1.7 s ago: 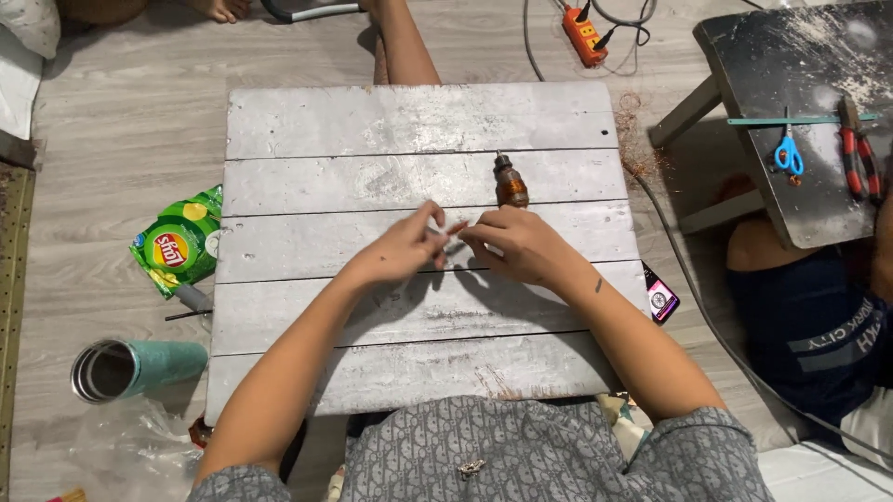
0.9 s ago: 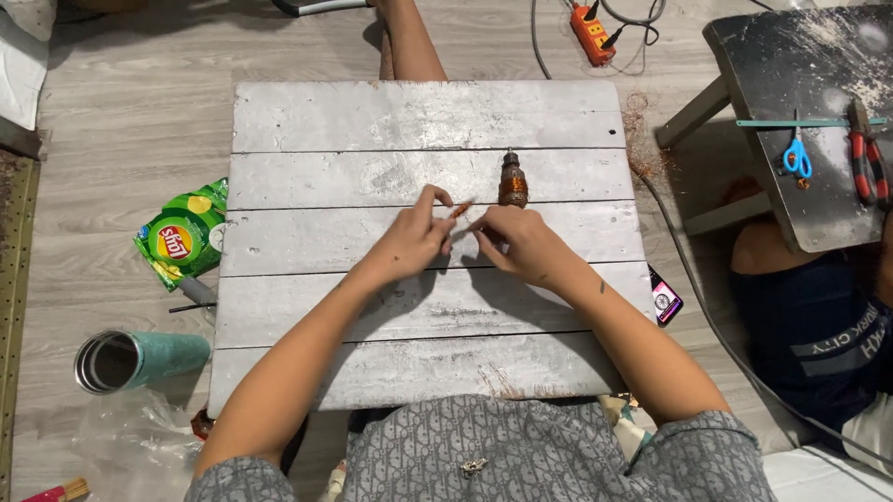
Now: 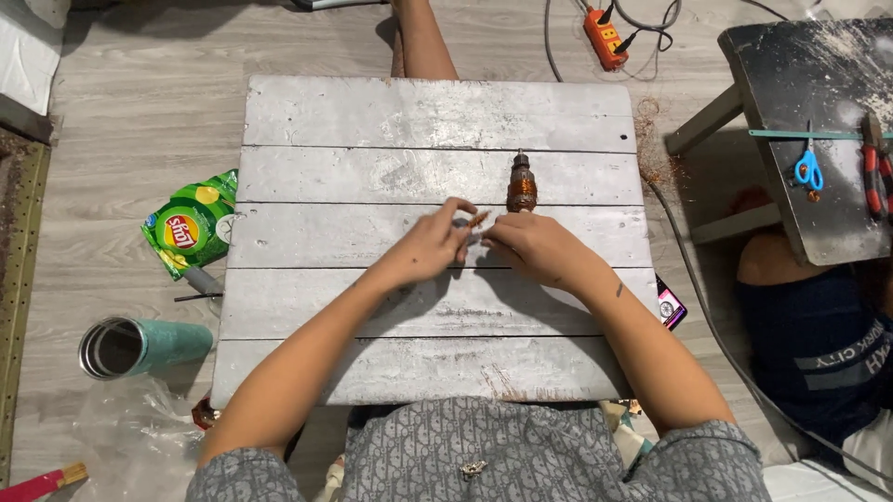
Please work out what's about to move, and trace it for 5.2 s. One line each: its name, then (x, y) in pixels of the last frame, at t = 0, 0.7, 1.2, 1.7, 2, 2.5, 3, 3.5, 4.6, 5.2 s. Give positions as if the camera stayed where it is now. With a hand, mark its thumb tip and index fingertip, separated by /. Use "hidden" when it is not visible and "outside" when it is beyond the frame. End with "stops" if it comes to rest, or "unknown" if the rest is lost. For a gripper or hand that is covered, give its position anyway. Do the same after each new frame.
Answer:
copper-wound motor armature: (522, 190) (524, 193) (524, 188) (527, 161) (532, 160) (544, 161) stops
thin rod wrapped with copper wire: (474, 220) (468, 198) (471, 200) (476, 208) (478, 214) (489, 249) (472, 204) (492, 248) (492, 255) (471, 206)
left hand: (464, 229)/(472, 214) (469, 207)/(471, 219) (471, 208)/(472, 222) (476, 214)/(470, 227) (476, 221)/(471, 230) (485, 254)/(481, 260) (465, 218)/(469, 222) (473, 252)/(482, 265) (479, 257)/(474, 273) (469, 214)/(462, 236)
right hand: (489, 240)/(492, 241) (570, 188)/(524, 167) (538, 194)/(519, 172) (535, 184)/(523, 150) (522, 188)/(518, 153) (492, 216)/(491, 220) (489, 227)/(488, 225) (493, 216)/(496, 218) (489, 221)/(484, 219) (479, 223)/(475, 219)

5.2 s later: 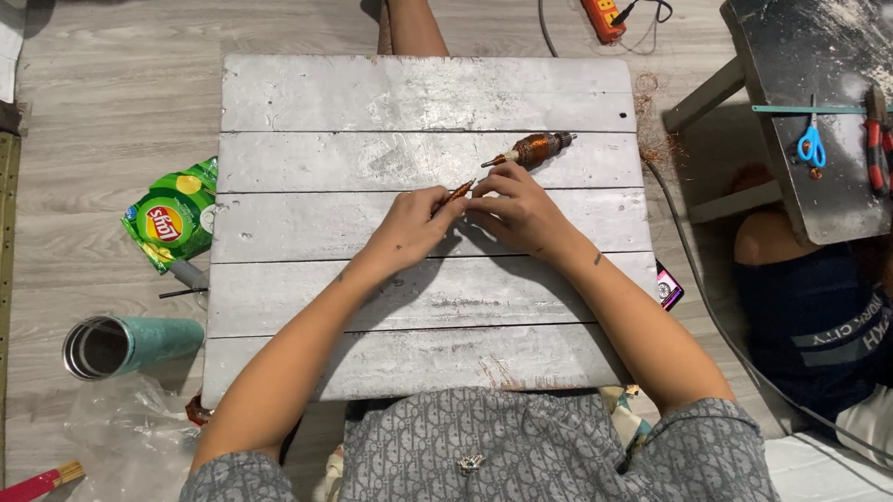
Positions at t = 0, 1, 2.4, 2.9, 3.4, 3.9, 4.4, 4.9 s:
copper-wound motor armature: (536, 149) (539, 150) (566, 134) (551, 134) (488, 157) stops
thin rod wrapped with copper wire: (459, 192) (465, 197) (495, 263) (486, 248) (500, 225) (469, 215) (451, 209) (469, 218)
left hand: (457, 200)/(451, 223) (465, 202)/(453, 217) (476, 265)/(469, 260) (469, 248)/(458, 244) (486, 228)/(476, 220) (467, 218)/(454, 230) (444, 214)/(439, 232) (462, 221)/(462, 243)
right hand: (468, 210)/(464, 206) (534, 165)/(535, 133) (531, 146)/(546, 129) (534, 137)/(557, 113) (482, 173)/(477, 148) (473, 220)/(475, 233) (454, 219)/(463, 218) (468, 220)/(462, 212)

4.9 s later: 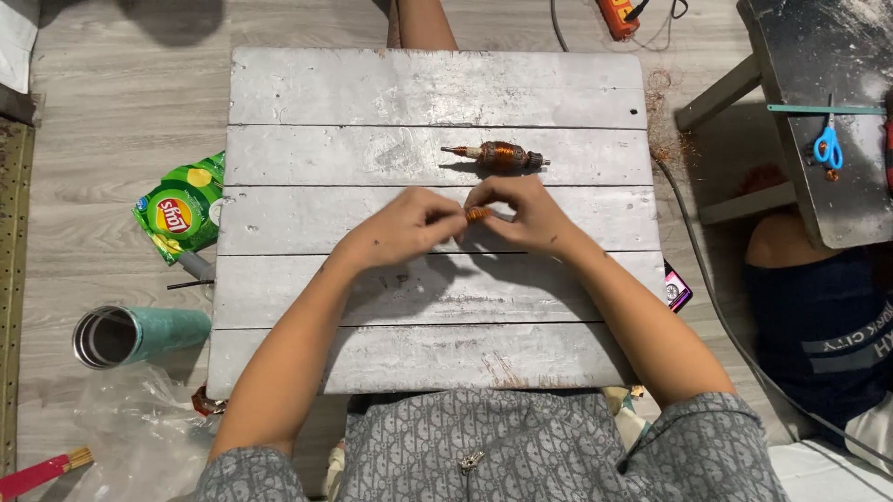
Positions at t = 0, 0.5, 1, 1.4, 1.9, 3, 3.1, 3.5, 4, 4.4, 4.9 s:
copper-wound motor armature: (502, 156) (502, 156) (502, 156) (502, 156) (502, 156) (504, 155) (505, 154) (523, 131) (529, 121) (527, 128) (573, 113)
thin rod wrapped with copper wire: (476, 213) (460, 191) (458, 186) (457, 182) (466, 220) (465, 189) (461, 186) (459, 190) (477, 216) (476, 209) (479, 208)
left hand: (468, 216)/(468, 238) (441, 202)/(445, 222) (452, 229)/(449, 249) (438, 193)/(444, 214) (451, 225)/(445, 243) (459, 197)/(448, 215) (454, 194)/(444, 207) (451, 200)/(441, 206) (466, 225)/(453, 227) (469, 218)/(451, 222) (471, 217)/(457, 221)
right hand: (475, 215)/(468, 207) (476, 226)/(478, 221) (469, 215)/(467, 216) (465, 207)/(463, 205) (472, 195)/(472, 197) (504, 173)/(500, 135) (506, 170)/(504, 134) (513, 154)/(524, 105) (528, 137)/(526, 95) (529, 133)/(535, 109) (545, 137)/(569, 80)

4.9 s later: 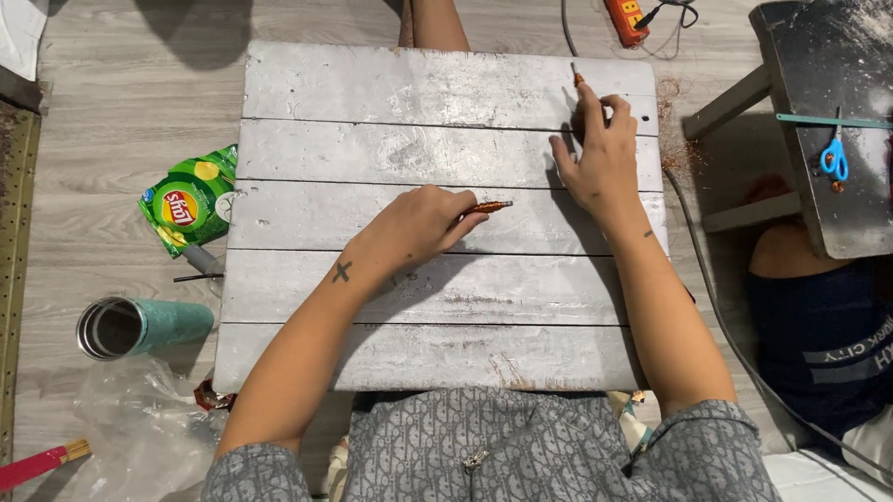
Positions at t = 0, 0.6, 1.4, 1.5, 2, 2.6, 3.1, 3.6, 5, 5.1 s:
copper-wound motor armature: (585, 116) (593, 111) (592, 120) (591, 128) (591, 134) stops
thin rod wrapped with copper wire: (488, 208) (482, 198) (456, 202) (427, 189) (367, 149) (476, 195) (478, 257) (457, 194) (477, 271) (475, 271)
left hand: (480, 217)/(466, 220) (473, 212)/(458, 214) (452, 226)/(448, 212) (437, 215)/(436, 198) (382, 169)/(379, 168) (470, 201)/(459, 219) (472, 261)/(458, 274) (446, 202)/(443, 214) (457, 282)/(452, 299) (459, 279)/(453, 296)
right hand: (555, 139)/(582, 83) (590, 122)/(601, 80) (578, 117)/(585, 83) (569, 132)/(587, 86) (592, 117)/(583, 103) (482, 216)/(476, 220) (486, 219)/(485, 222) (480, 218)/(472, 215) (481, 245)/(471, 246) (488, 233)/(474, 236)

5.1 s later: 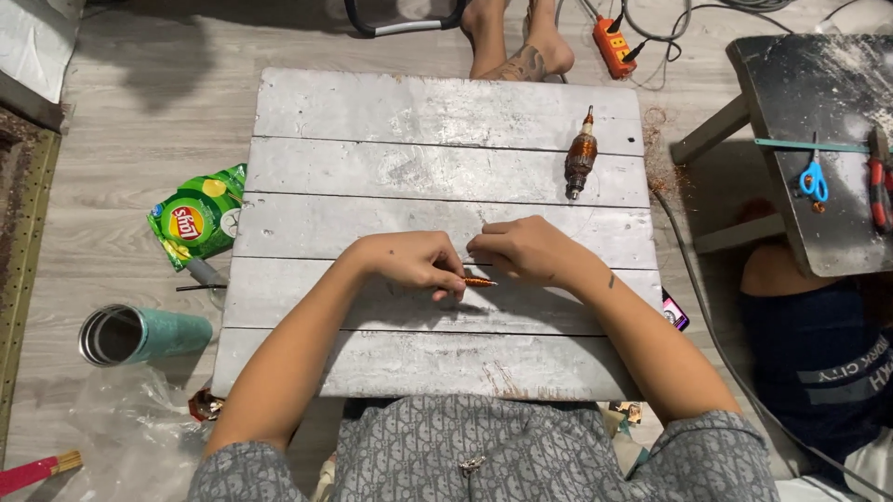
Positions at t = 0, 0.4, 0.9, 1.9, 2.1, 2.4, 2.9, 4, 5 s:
thin rod wrapped with copper wire: (476, 282) (471, 274) (474, 274) (476, 276) (479, 281) (479, 290) (486, 288) (465, 217) (457, 215)
left hand: (460, 289)/(454, 306) (456, 281)/(454, 296) (455, 279)/(457, 291) (462, 282)/(462, 291) (464, 286)/(462, 294) (466, 291)/(459, 299) (477, 294)/(463, 304) (452, 223)/(441, 248) (445, 224)/(437, 242)
right hand: (489, 249)/(476, 251) (486, 248)/(475, 249) (471, 259)/(475, 261) (476, 250)/(482, 249) (476, 253)/(481, 253) (477, 271)/(477, 263) (498, 256)/(483, 250) (473, 246)/(468, 240) (470, 250)/(466, 240)

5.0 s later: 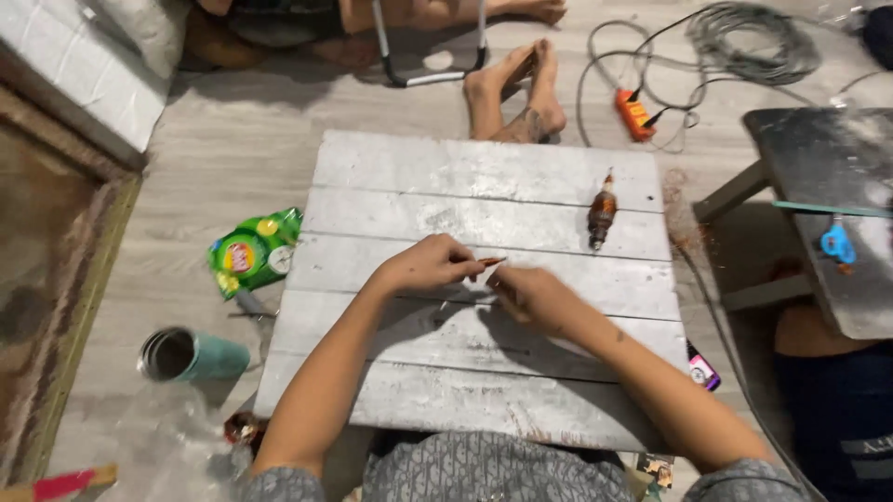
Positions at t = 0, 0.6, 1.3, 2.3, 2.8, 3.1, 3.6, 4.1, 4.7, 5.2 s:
thin rod wrapped with copper wire: (488, 262) hidden hidden hidden hidden hidden (478, 282) (484, 281) (493, 281) (497, 271)
left hand: (477, 270)/(469, 287) (478, 287)/(456, 295) (480, 267)/(482, 265) (456, 297)/(452, 275) (460, 286)/(452, 272) (458, 278)/(454, 260) (448, 256)/(440, 248) (486, 288)/(469, 290) (492, 284)/(471, 299) (493, 277)/(468, 296)
right hand: (500, 295)/(497, 286) (413, 30)/outside (397, 42)/(392, 13) unknown

